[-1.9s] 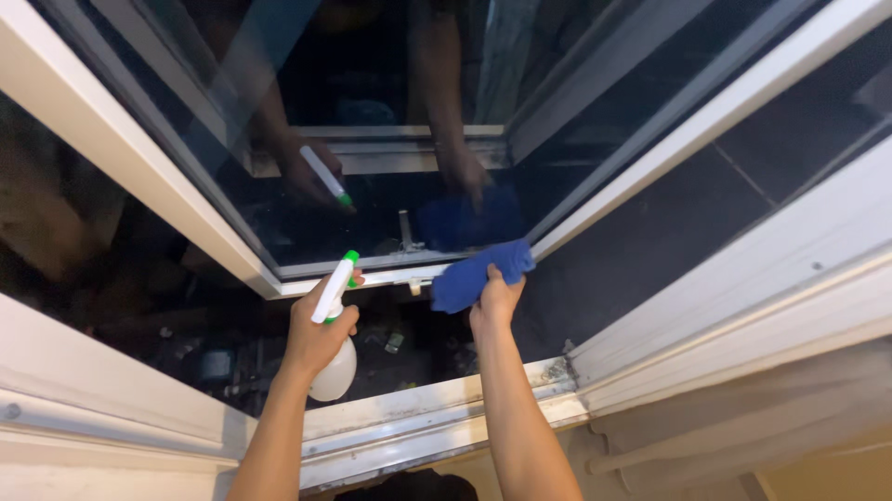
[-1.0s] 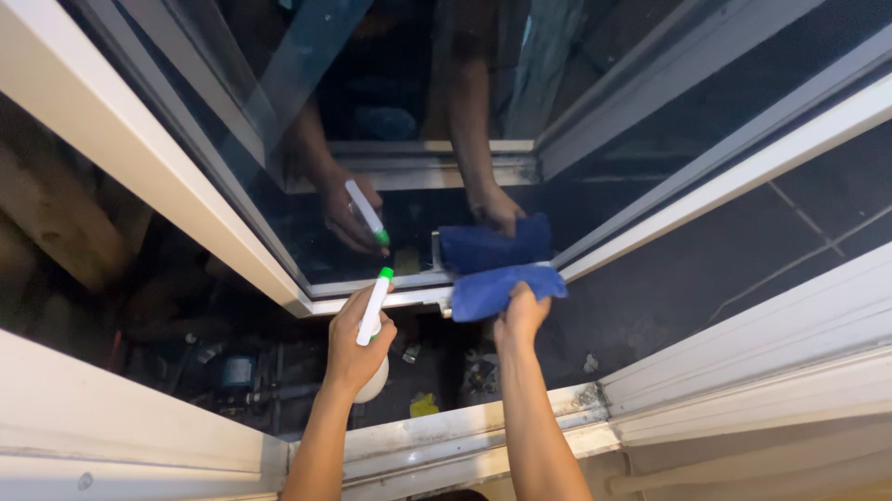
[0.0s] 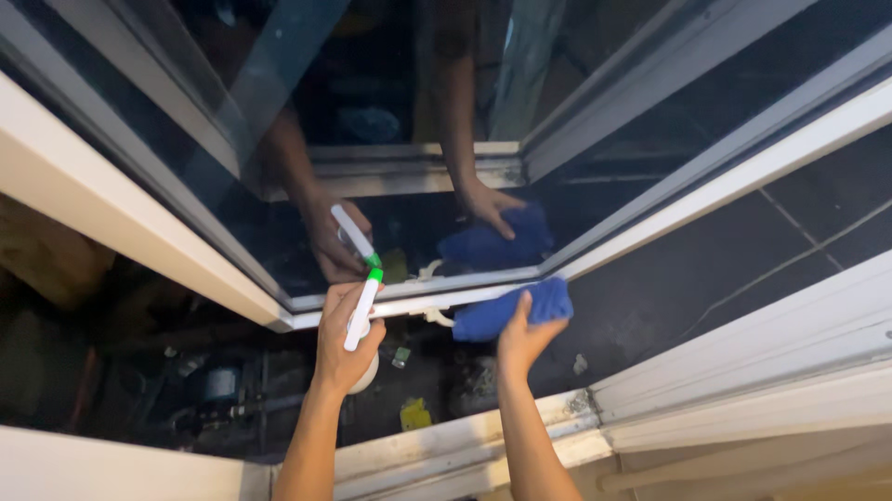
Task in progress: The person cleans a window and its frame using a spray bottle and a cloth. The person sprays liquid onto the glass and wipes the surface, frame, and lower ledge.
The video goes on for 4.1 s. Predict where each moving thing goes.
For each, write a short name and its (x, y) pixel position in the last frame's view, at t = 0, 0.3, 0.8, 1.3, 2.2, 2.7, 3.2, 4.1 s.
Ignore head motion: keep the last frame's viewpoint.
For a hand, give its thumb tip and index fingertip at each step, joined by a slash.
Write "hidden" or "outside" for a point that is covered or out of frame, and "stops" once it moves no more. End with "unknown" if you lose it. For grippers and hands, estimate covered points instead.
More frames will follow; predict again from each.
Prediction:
white spray bottle with green nozzle: (361, 337) (357, 340) (355, 351) (354, 377) (358, 375) (358, 374) (355, 370) (390, 355)
blue cloth: (510, 309) (408, 298) (416, 278) (487, 262) (438, 282) (423, 248) (567, 176) (491, 235)
curved white window handle: (440, 319) (468, 315) stops
left hand: (376, 323)/(379, 284) (371, 326)/(371, 283) (366, 335)/(365, 296) (373, 358)/(381, 321) (379, 360)/(386, 322) (375, 355)/(386, 314) (375, 350)/(382, 313) (411, 338)/(421, 302)
right hand: (526, 292)/(556, 293) (410, 317)/(428, 289) (412, 309)/(425, 277) (476, 285)/(503, 258) (445, 301)/(449, 272) (428, 272)/(437, 244) (556, 196)/(587, 180) (484, 254)/(502, 224)

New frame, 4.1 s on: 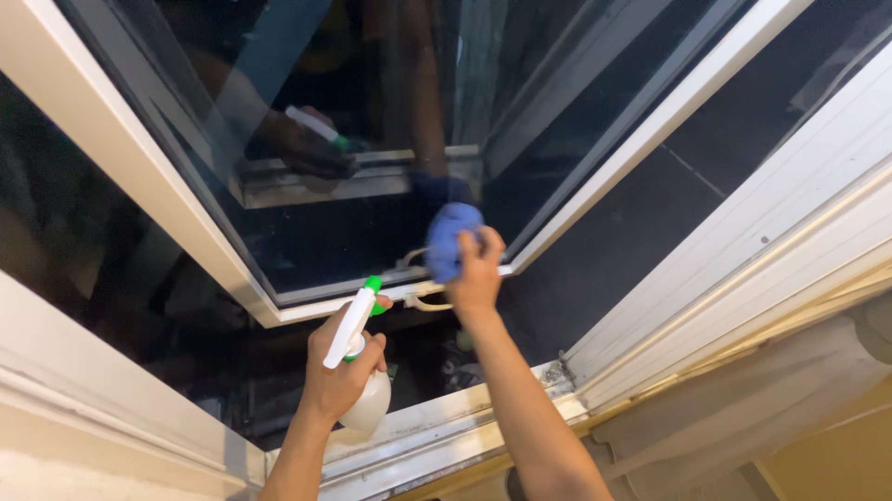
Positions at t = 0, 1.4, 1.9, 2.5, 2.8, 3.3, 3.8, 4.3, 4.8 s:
white spray bottle with green nozzle: (360, 358) (389, 328) (386, 338) (379, 351) (378, 355) (335, 358) (292, 362) (246, 390) (251, 400)
blue cloth: (453, 239) (541, 214) (575, 169) (496, 173) (514, 222) (494, 187) (326, 237) (387, 252) (430, 219)
left hand: (380, 340)/(386, 304) (414, 308)/(422, 271) (409, 321)/(419, 288) (402, 337)/(413, 302) (400, 338)/(411, 306) (359, 339)/(367, 301) (312, 341)/(311, 298) (263, 364)/(257, 322) (264, 371)/(254, 331)
right hand: (450, 259)/(461, 227) (519, 227)/(552, 204) (553, 190)/(583, 163) (481, 199)/(519, 166) (500, 244)/(533, 211) (486, 201)/(500, 183) (349, 263)/(339, 222) (401, 275)/(392, 243) (423, 237)/(427, 204)

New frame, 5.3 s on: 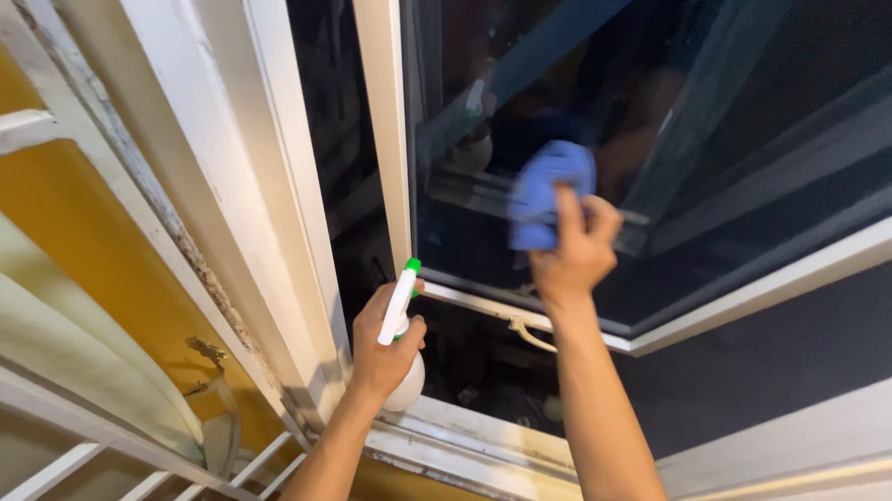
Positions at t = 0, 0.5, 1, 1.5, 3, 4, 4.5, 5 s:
white spray bottle with green nozzle: (400, 338) (413, 351) (402, 372) (401, 376) (386, 377) (406, 362) (410, 363) (384, 375)
blue cloth: (549, 192) (532, 289) (417, 184) (402, 227) (396, 213) (479, 180) (569, 183) (499, 192)
left hand: (417, 319)/(421, 285) (426, 324)/(423, 289) (411, 342)/(400, 301) (410, 350)/(401, 306) (396, 352)/(387, 307) (421, 339)/(414, 296) (426, 338)/(420, 294) (394, 352)/(389, 304)
right hand: (538, 227)/(562, 187) (530, 315)/(542, 277) (451, 219)/(435, 177) (427, 246)/(413, 215) (408, 239)/(401, 200) (477, 213)/(491, 172) (549, 196)/(588, 165) (486, 215)/(507, 173)

